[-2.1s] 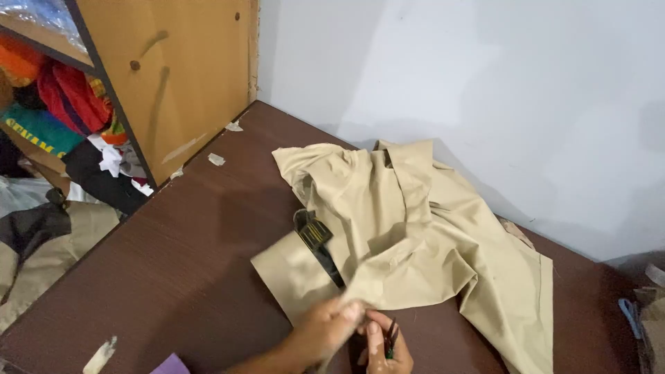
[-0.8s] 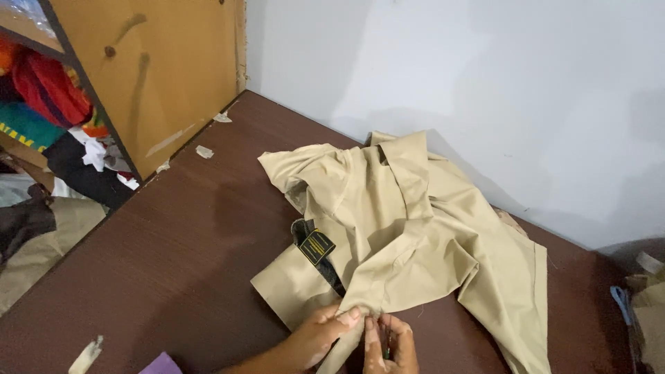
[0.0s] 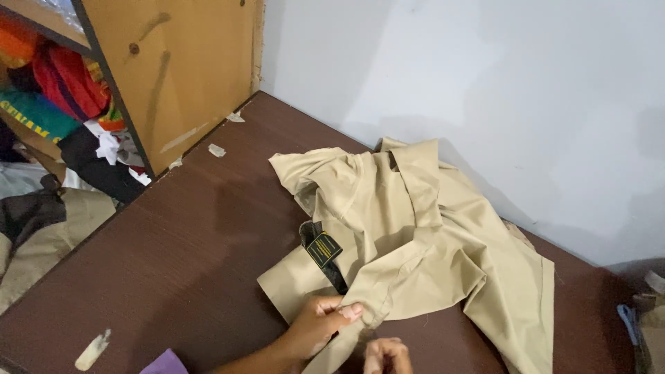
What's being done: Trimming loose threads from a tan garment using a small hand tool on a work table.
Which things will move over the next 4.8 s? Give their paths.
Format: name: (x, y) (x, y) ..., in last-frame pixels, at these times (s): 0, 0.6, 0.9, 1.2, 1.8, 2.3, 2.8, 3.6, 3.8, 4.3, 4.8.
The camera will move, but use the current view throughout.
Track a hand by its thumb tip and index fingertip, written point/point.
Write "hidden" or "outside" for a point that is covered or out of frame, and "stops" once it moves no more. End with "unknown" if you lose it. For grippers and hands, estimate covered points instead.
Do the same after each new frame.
small black thread snips: (388, 366) (400, 352) (400, 350) (400, 351) (402, 349) (400, 346) outside (389, 333) (382, 329) (383, 336) (378, 354)
left hand: (360, 309)/(367, 316) (369, 322)/(378, 322) (368, 322)/(372, 330) (368, 322)/(377, 321) (362, 316)/(370, 320) (365, 318)/(377, 315) (354, 301)/(361, 300) (354, 302)/(361, 302) (350, 297)/(349, 290) (352, 294)/(352, 305) (354, 300)/(360, 305)
right hand: (378, 345)/(370, 357) (378, 329)/(380, 336) (379, 328)/(379, 334) (379, 329)/(378, 339) (380, 329)/(377, 336) (382, 333)/(378, 342) (333, 362)/(331, 370) (382, 334)/(376, 333) (373, 329)/(382, 324) (371, 329)/(381, 324) (370, 340)/(377, 337)

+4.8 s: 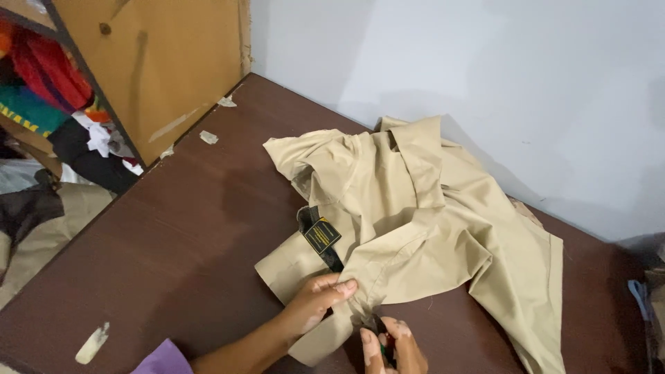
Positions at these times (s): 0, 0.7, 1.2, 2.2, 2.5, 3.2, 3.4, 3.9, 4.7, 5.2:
small black thread snips: (379, 339) (388, 341) (377, 355) (378, 325) stops
left hand: (353, 285)/(361, 290) (360, 293)/(362, 300) (352, 286)/(358, 287) (348, 277)/(353, 289) (350, 282)/(354, 280) (345, 276)/(337, 286) (349, 279)/(355, 281) (346, 276)/(350, 283) (349, 279)/(355, 278) (349, 279)/(356, 284)
right hand: (371, 325)/(378, 322) (374, 317)/(370, 325) (351, 345)/(361, 323) (366, 319)/(375, 309) stops

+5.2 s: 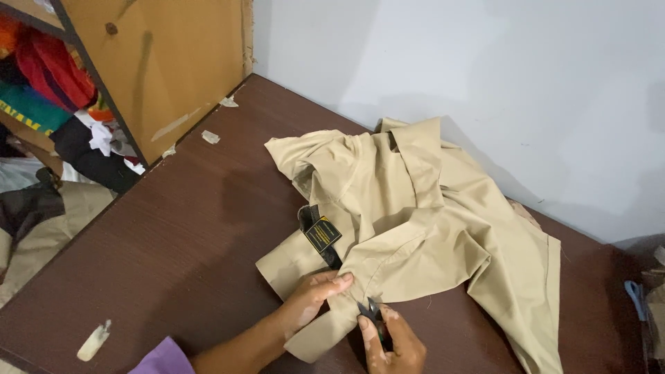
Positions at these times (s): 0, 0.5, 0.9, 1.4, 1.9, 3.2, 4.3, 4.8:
small black thread snips: (378, 322) (378, 321) (376, 318) (373, 316) (374, 319) (374, 318) (404, 341) (404, 328)
left hand: (350, 277)/(357, 283) (350, 279)/(358, 281) (351, 277)/(356, 287) (351, 276)/(358, 278) (353, 276)/(357, 286) (353, 276)/(360, 283) (356, 282)/(362, 288) (367, 315)/(369, 320)
right hand: (364, 319)/(373, 308) (364, 318)/(371, 303) (364, 319)/(372, 301) (363, 319)/(371, 306) (364, 318)/(371, 306) (363, 318)/(371, 305) (391, 316)/(388, 318) (389, 315)/(397, 296)

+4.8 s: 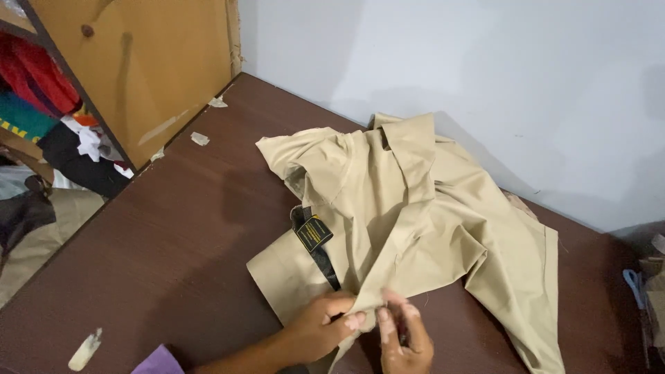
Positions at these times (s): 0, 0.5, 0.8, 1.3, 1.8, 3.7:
small black thread snips: (399, 326) (356, 354) (391, 338) (382, 321) (381, 321) (421, 321)
left hand: (361, 315)/(363, 319) (358, 311)/(370, 310) (359, 307)/(370, 296) (359, 307)/(369, 306) (358, 312)/(367, 312) (351, 313)/(370, 302)
right hand: (384, 313)/(391, 294) (352, 344)/(340, 343) (377, 327)/(371, 315) (371, 314)/(377, 314) (371, 316)/(374, 320) (392, 306)/(384, 324)

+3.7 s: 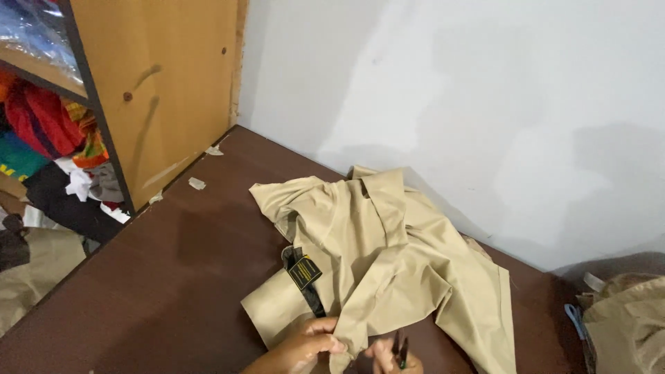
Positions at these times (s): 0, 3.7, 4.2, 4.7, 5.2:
tan shirt with black tag: (379, 268) (374, 295) (359, 307) (351, 305) (333, 286)
small black thread snips: (400, 353) (573, 329) (491, 299) (420, 273) (413, 288)
left hand: (341, 345)/(357, 335) (293, 193)/(294, 187) (192, 290)/(197, 278) (354, 273)/(366, 268) (305, 274)/(320, 268)
right hand: (374, 340)/(367, 358) (541, 323)/(558, 338) outside (406, 269)/(398, 262) (400, 277)/(391, 272)

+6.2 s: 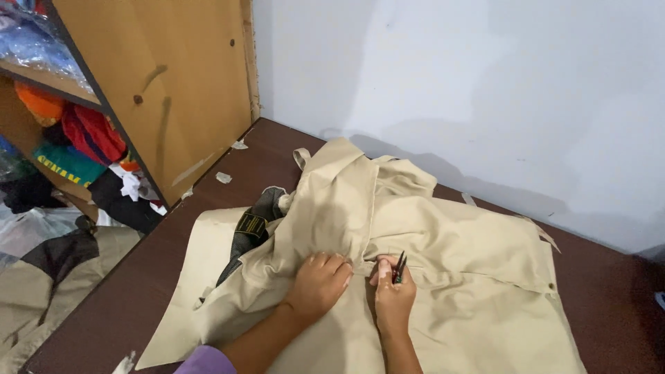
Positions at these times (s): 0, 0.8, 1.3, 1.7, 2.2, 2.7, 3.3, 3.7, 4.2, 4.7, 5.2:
small black thread snips: (399, 269) (401, 288) (370, 288) (376, 287) (379, 285) (380, 266) (387, 264) (384, 268) (366, 287) (382, 269) (378, 278)
left hand: (347, 268)/(342, 276) (345, 277)/(351, 258) (339, 274)/(346, 277) (345, 285)/(351, 285) (348, 297)/(353, 298) (346, 269)/(347, 268) (358, 256)/(361, 247) (357, 253)/(360, 254) (343, 248)/(345, 251) (340, 250)/(351, 245) (347, 245)/(346, 251)
right hand: (385, 262)/(378, 260) (395, 275)/(383, 281) (360, 290)/(375, 300) (368, 286)/(373, 289) (376, 286)/(379, 294) (365, 257)/(375, 244) (364, 262)/(359, 256) (367, 264)/(360, 259) (377, 271)/(349, 272) (358, 260)/(360, 250) (367, 265)/(358, 270)

